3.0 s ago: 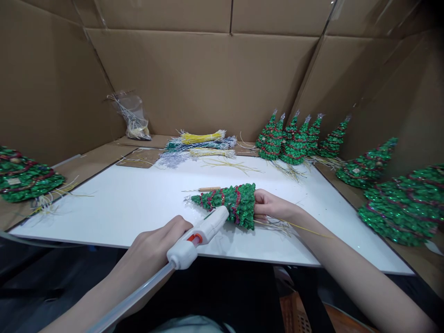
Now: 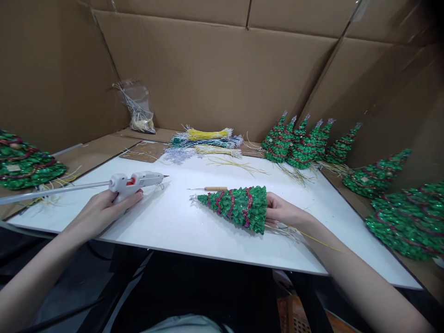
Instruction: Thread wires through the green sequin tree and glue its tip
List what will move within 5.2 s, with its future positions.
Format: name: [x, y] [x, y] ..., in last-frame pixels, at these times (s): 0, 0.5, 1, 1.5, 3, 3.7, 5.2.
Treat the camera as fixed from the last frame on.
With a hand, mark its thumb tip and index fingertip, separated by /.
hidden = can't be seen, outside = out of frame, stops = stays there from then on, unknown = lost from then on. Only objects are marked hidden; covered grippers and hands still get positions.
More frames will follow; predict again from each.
right hand: [254, 217]/[266, 219] [255, 217]/[267, 220] [253, 215]/[265, 220] [252, 216]/[254, 219] [252, 212]/[267, 219] [261, 210]/[263, 219] [263, 210]/[265, 221]

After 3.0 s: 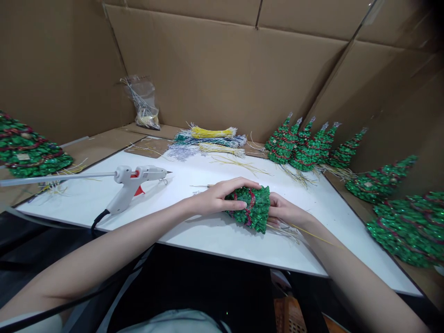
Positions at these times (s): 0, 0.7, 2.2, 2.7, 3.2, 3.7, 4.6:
right hand: [254, 211]/[268, 219] [264, 209]/[264, 218] [266, 209]/[266, 220] stops

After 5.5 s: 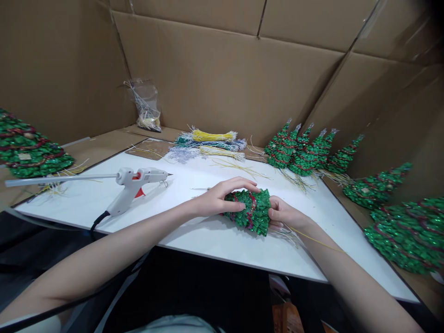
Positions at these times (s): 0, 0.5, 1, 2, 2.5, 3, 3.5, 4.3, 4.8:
left hand: [249, 208]/[262, 194] [228, 211]/[242, 211] [228, 213]/[244, 211] [226, 211]/[241, 215] [225, 210]/[242, 208] [225, 209]/[242, 207] [229, 212]/[244, 210] [226, 209]/[242, 208] [225, 210]/[242, 210]
right hand: [268, 213]/[270, 222] [268, 213]/[263, 223] [268, 213]/[259, 220] [266, 211]/[256, 218] [267, 211]/[257, 219] [267, 213]/[255, 220] [267, 212]/[258, 220] [268, 210]/[265, 219] [268, 210]/[268, 219]

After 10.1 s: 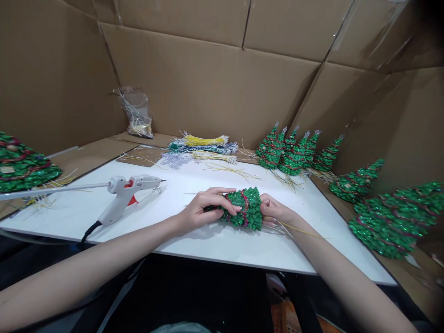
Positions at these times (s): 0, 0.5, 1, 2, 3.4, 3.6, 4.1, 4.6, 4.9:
left hand: [224, 212]/[236, 215] [225, 212]/[237, 216] [224, 211]/[236, 216] [221, 208]/[234, 205] [219, 200]/[230, 199] [218, 201]/[229, 201] [216, 200]/[228, 200] stops
right hand: [260, 207]/[260, 218] [260, 208]/[261, 217] [261, 207]/[262, 217] [262, 210]/[262, 217] [294, 161]/[281, 173] [274, 155]/[267, 167] [274, 159]/[282, 160] [265, 179]/[265, 176] [263, 183]/[264, 180]

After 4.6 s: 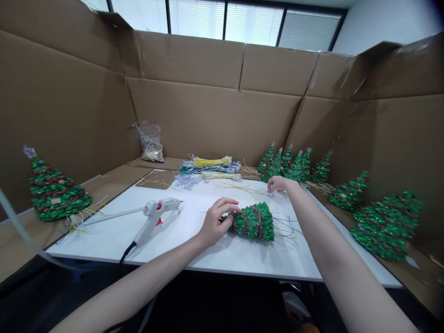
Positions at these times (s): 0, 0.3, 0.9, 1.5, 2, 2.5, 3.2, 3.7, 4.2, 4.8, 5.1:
thin yellow wire: [244, 190] [244, 190] [243, 189] [243, 188] [254, 179] [260, 179] [248, 190] [244, 174] [243, 189] [209, 197] [207, 199]
left hand: [231, 215]/[242, 214] [231, 216]/[242, 215] [230, 215]/[242, 214] [230, 215]/[242, 213] [233, 210]/[244, 208] [245, 185]/[250, 178] [234, 192]/[231, 194] [233, 186]/[229, 191] [238, 189]/[235, 192] [241, 203]/[240, 201] [241, 206]/[240, 205]
right hand: [269, 194]/[269, 191] [268, 198]/[268, 195] [266, 194]/[269, 195] [266, 194]/[267, 194] [275, 180]/[276, 184] [277, 178]/[280, 182] [267, 182]/[269, 185] [285, 174]/[275, 178] [268, 203]/[255, 205] [268, 225]/[255, 211] [270, 232]/[253, 207]

